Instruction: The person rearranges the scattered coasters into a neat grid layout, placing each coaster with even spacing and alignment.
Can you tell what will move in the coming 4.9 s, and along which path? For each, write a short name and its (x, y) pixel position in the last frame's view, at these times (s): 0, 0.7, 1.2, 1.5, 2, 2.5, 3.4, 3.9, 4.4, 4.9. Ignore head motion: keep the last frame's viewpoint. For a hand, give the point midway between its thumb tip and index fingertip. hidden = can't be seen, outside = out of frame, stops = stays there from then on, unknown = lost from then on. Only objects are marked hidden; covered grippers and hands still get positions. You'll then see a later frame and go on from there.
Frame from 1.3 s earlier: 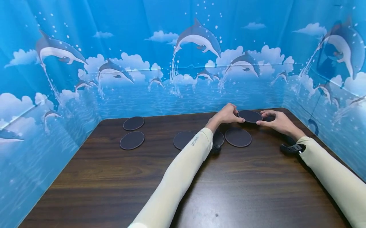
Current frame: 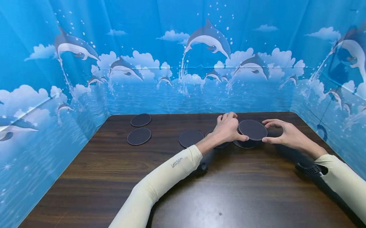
round dark gray coaster: (253, 130) (251, 148) (252, 158) (253, 162) stops
left hand: (238, 136) (237, 155) (237, 165) (238, 170) (239, 170) (239, 170) (226, 153) (188, 141) (155, 136) (138, 136)
right hand: (258, 133) (258, 152) (258, 161) (260, 164) (260, 166) (260, 166) (260, 149) (232, 140) (194, 148) (161, 157)

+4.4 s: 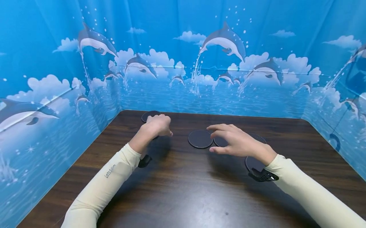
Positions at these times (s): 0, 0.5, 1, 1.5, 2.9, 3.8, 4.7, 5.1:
left hand: (167, 133) (150, 131) (143, 133) (141, 132) (139, 134) (139, 133) (137, 135) (140, 130)
right hand: (206, 146) (172, 153) (158, 144) (156, 137) (153, 137) (152, 138) (151, 134) (154, 129)

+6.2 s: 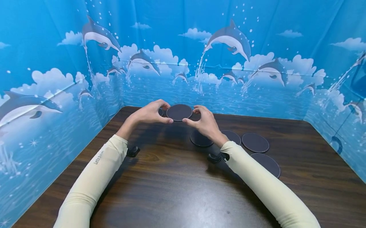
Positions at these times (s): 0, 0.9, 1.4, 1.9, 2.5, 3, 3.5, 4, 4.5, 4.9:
round dark gray coaster: (180, 113) (211, 128) (221, 140) (230, 153) (232, 162) stops
left hand: (167, 114) (198, 130) (207, 143) (216, 158) (216, 166) (217, 167) (216, 166) (213, 154) (197, 133) (169, 124)
right hand: (183, 116) (216, 132) (226, 146) (237, 160) (238, 167) (238, 165) (238, 165) (236, 156) (214, 147) (201, 135)

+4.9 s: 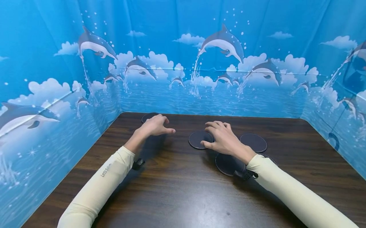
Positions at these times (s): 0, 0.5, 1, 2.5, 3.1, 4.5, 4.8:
left hand: (167, 127) (145, 121) (137, 124) (141, 121) stops
right hand: (198, 137) (177, 130) (154, 126) (153, 123) (155, 121) (156, 125) (156, 126)

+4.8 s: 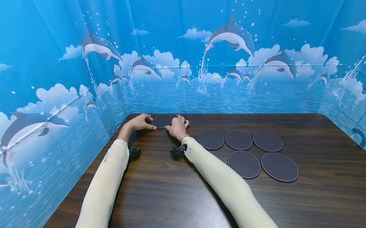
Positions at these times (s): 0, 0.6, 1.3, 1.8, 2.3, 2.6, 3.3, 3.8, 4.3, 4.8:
round dark gray coaster: (162, 122) (162, 121) (163, 119) (169, 116) (186, 117) (195, 121) (209, 136) (214, 151) (212, 164) (213, 164)
left hand: (150, 123) (150, 123) (151, 120) (156, 119) (173, 120) (181, 124) (193, 139) (198, 155) (196, 168) (196, 172)
right hand: (163, 127) (162, 125) (164, 122) (170, 118) (189, 119) (198, 124) (213, 140) (220, 156) (218, 169) (219, 168)

